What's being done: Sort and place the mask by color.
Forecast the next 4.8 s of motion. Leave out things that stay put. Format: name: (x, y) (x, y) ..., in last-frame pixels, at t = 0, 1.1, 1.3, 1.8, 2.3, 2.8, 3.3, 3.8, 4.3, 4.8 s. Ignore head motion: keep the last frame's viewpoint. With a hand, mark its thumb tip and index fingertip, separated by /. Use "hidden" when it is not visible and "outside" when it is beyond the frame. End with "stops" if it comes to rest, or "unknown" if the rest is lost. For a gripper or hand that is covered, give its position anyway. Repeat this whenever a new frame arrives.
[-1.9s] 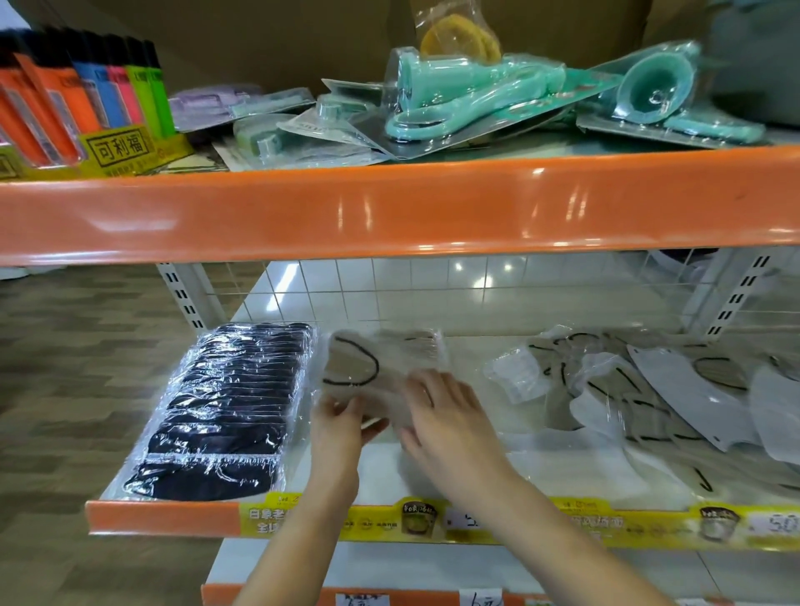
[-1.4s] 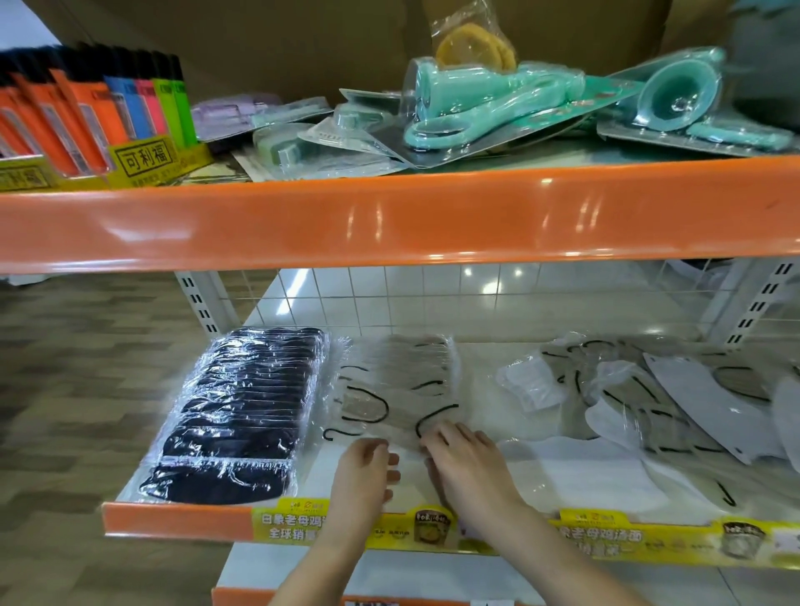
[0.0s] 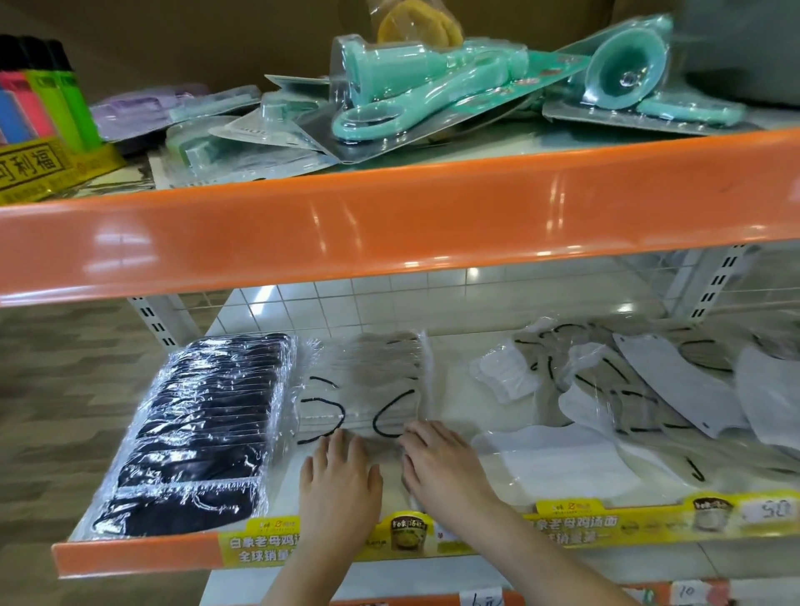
wrapped beige mask with black loops: (655, 434) (655, 434) (655, 434) (644, 428) (645, 429) (587, 412) (512, 343) (468, 370) (374, 410) (361, 426)
left hand: (366, 474)/(355, 471) (634, 437)/(631, 439) (635, 442)/(625, 431) (625, 418)/(614, 400) (613, 396)/(626, 389) (529, 341)/(558, 332) (537, 394)/(514, 368) (420, 399)/(433, 388) (343, 411)/(350, 405) (356, 468)/(361, 458)
right hand: (406, 456)/(402, 452) (650, 443)/(647, 422) (647, 439)/(658, 413) (645, 439)/(651, 421) (668, 416)/(650, 420) (590, 376)/(582, 363) (536, 350)/(534, 347) (510, 356)/(529, 326) (420, 416)/(412, 410) (410, 457)/(388, 441)

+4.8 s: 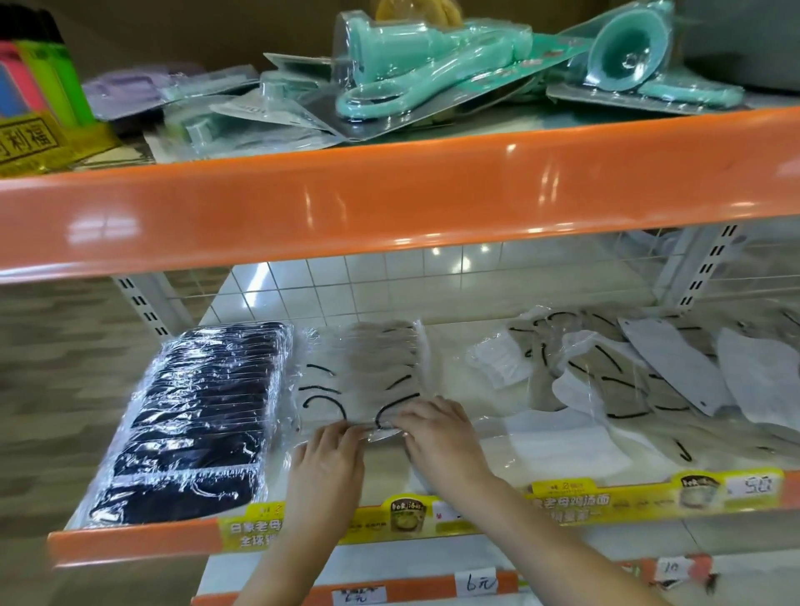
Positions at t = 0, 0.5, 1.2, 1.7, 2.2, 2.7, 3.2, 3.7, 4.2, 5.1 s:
wrapped beige mask with black loops: (641, 419) (641, 419) (641, 419) (641, 419) (641, 419) (641, 419) (672, 421) (611, 368) (540, 375) (402, 449)
left hand: (355, 453)/(359, 443) (352, 456)/(352, 447) (464, 429)/(464, 418) (609, 424)/(604, 420) (654, 436)/(641, 421) (653, 430)/(647, 416) (686, 431)/(675, 406) (606, 386)/(633, 385) (529, 363)/(532, 363) (400, 411)/(398, 422)
right hand: (408, 442)/(386, 426) (392, 437)/(392, 437) (497, 415)/(487, 413) (635, 424)/(622, 417) (666, 444)/(671, 401) (681, 433)/(683, 412) (728, 374)/(719, 363) (652, 376)/(636, 360) (589, 381)/(598, 379) (474, 448)/(449, 427)

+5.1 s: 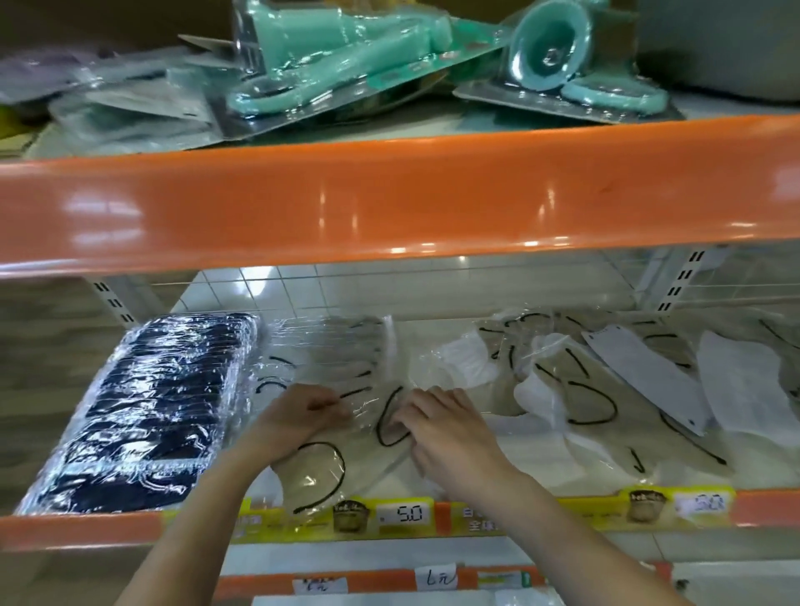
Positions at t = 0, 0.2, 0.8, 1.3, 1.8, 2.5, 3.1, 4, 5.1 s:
wrapped beige mask with black loops: (352, 450) (343, 413) (310, 424) (309, 418) (307, 426) stops
wrapped beige mask with black loops: (606, 425) (606, 425) (606, 425) (606, 425) (606, 425) (606, 425) (606, 425) (627, 411) (510, 402)
left hand: (352, 411)/(346, 423) (330, 398)/(328, 388) (315, 458)/(314, 450) (304, 452)/(302, 447) (360, 423)/(379, 408) (605, 428)/(618, 414) (601, 428)/(585, 410) (617, 395)/(600, 360) (481, 386)/(500, 391)
right hand: (425, 452)/(401, 429) (401, 445)/(386, 427) (363, 454)/(351, 439) (337, 442)/(341, 442) (415, 416)/(407, 415) (642, 443)/(633, 421) (631, 445)/(629, 414) (662, 407)/(635, 406) (555, 414)/(560, 366)

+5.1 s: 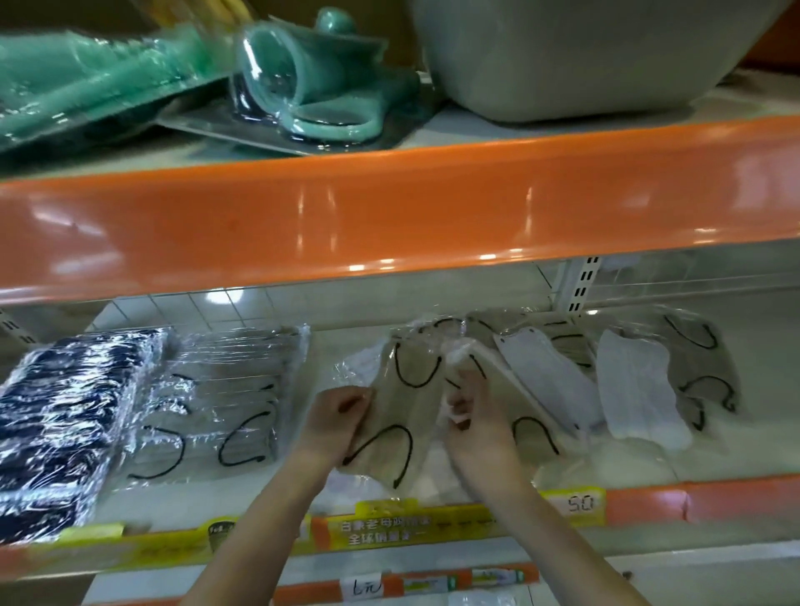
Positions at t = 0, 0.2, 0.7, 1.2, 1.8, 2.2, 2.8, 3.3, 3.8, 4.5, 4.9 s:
wrapped beige mask with black loops: (398, 412) (356, 438) (296, 447) (214, 452) (202, 453) (201, 437) stops
wrapped beige mask with black loops: (510, 406) (510, 406) (510, 406) (510, 406) (510, 406) (510, 406) (510, 406) (510, 406) (510, 406) (487, 412) (480, 382)
left hand: (367, 398)/(383, 402) (340, 410)/(359, 418) (286, 440)/(288, 423) (175, 479)/(193, 472) (180, 479)/(199, 465) (193, 470)/(201, 461) (285, 447)/(291, 456) (441, 448)/(444, 457) (474, 452)/(471, 443) (463, 441)/(477, 398) (479, 396)/(487, 414)
right hand: (442, 422)/(447, 373) (421, 440)/(410, 413) (322, 434)/(326, 437) (236, 476)/(243, 474) (221, 478)/(238, 473) (239, 466)/(246, 474) (309, 443)/(311, 442) (477, 438)/(472, 431) (491, 470)/(510, 439) (501, 455)/(504, 452) (483, 408)/(475, 418)

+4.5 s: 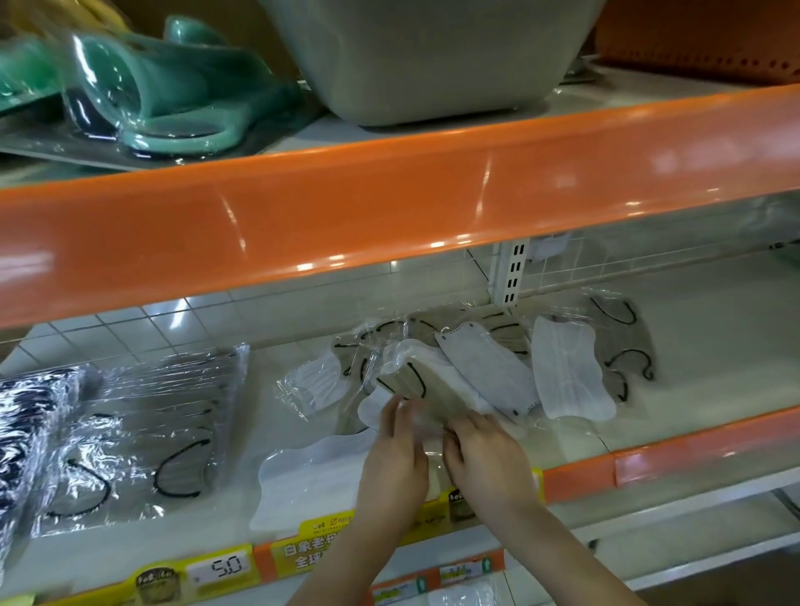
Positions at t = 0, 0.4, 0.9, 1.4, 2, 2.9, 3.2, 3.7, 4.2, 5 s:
wrapped beige mask with black loops: (431, 410) (415, 382) (366, 421) (329, 428) (167, 467) (151, 473) (146, 471) (143, 473) (137, 476) (137, 476)
left hand: (407, 443)/(419, 398) (414, 396)/(422, 413) (356, 448)/(363, 436) (307, 448)/(306, 436) (102, 478)/(103, 479) (94, 529)/(95, 517) (84, 526)/(99, 505) (135, 513)/(155, 500) (273, 458)/(289, 447) (364, 390)/(361, 372)
right hand: (447, 451)/(449, 448) (418, 407)/(413, 419) (440, 421)/(406, 406) (374, 405)/(372, 409) (241, 481)/(203, 464) (192, 503)/(189, 499) (181, 502)/(177, 501) (186, 509)/(174, 489) (322, 440)/(321, 427) (402, 418)/(402, 398)

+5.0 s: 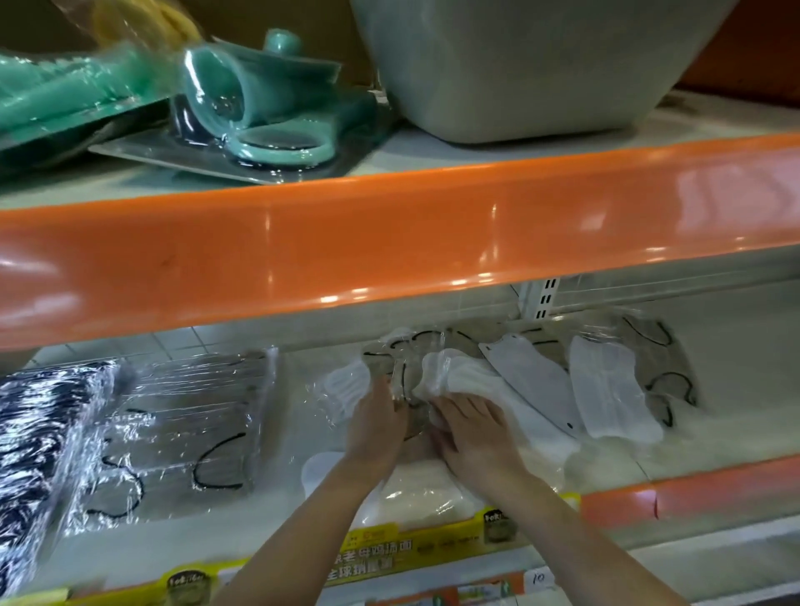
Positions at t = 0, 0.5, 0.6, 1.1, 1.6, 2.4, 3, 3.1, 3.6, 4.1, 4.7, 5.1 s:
wrapped beige mask with black loops: (410, 400) (399, 384) (385, 377) (371, 363) (384, 426) (316, 425) (181, 466) (176, 477) (174, 493) (166, 485) (159, 486) (159, 486)
left hand: (395, 400)/(392, 382) (391, 387)/(388, 393) (373, 371)/(373, 378) (376, 358)/(376, 357) (380, 395)/(364, 372) (258, 435)/(273, 428) (108, 483)/(118, 478) (111, 492)/(114, 492) (135, 548)/(134, 525) (132, 557)/(153, 518) (294, 441)/(306, 429) (371, 392)/(371, 380)
right hand: (434, 431)/(433, 411) (440, 423)/(437, 413) (441, 423)/(439, 414) (443, 382)/(436, 376) (412, 380)/(421, 388) (361, 427)/(358, 423) (252, 495)/(222, 474) (249, 516)/(219, 486) (204, 505)/(209, 504) (198, 509)/(208, 503) (335, 440)/(329, 429) (393, 392)/(395, 359)

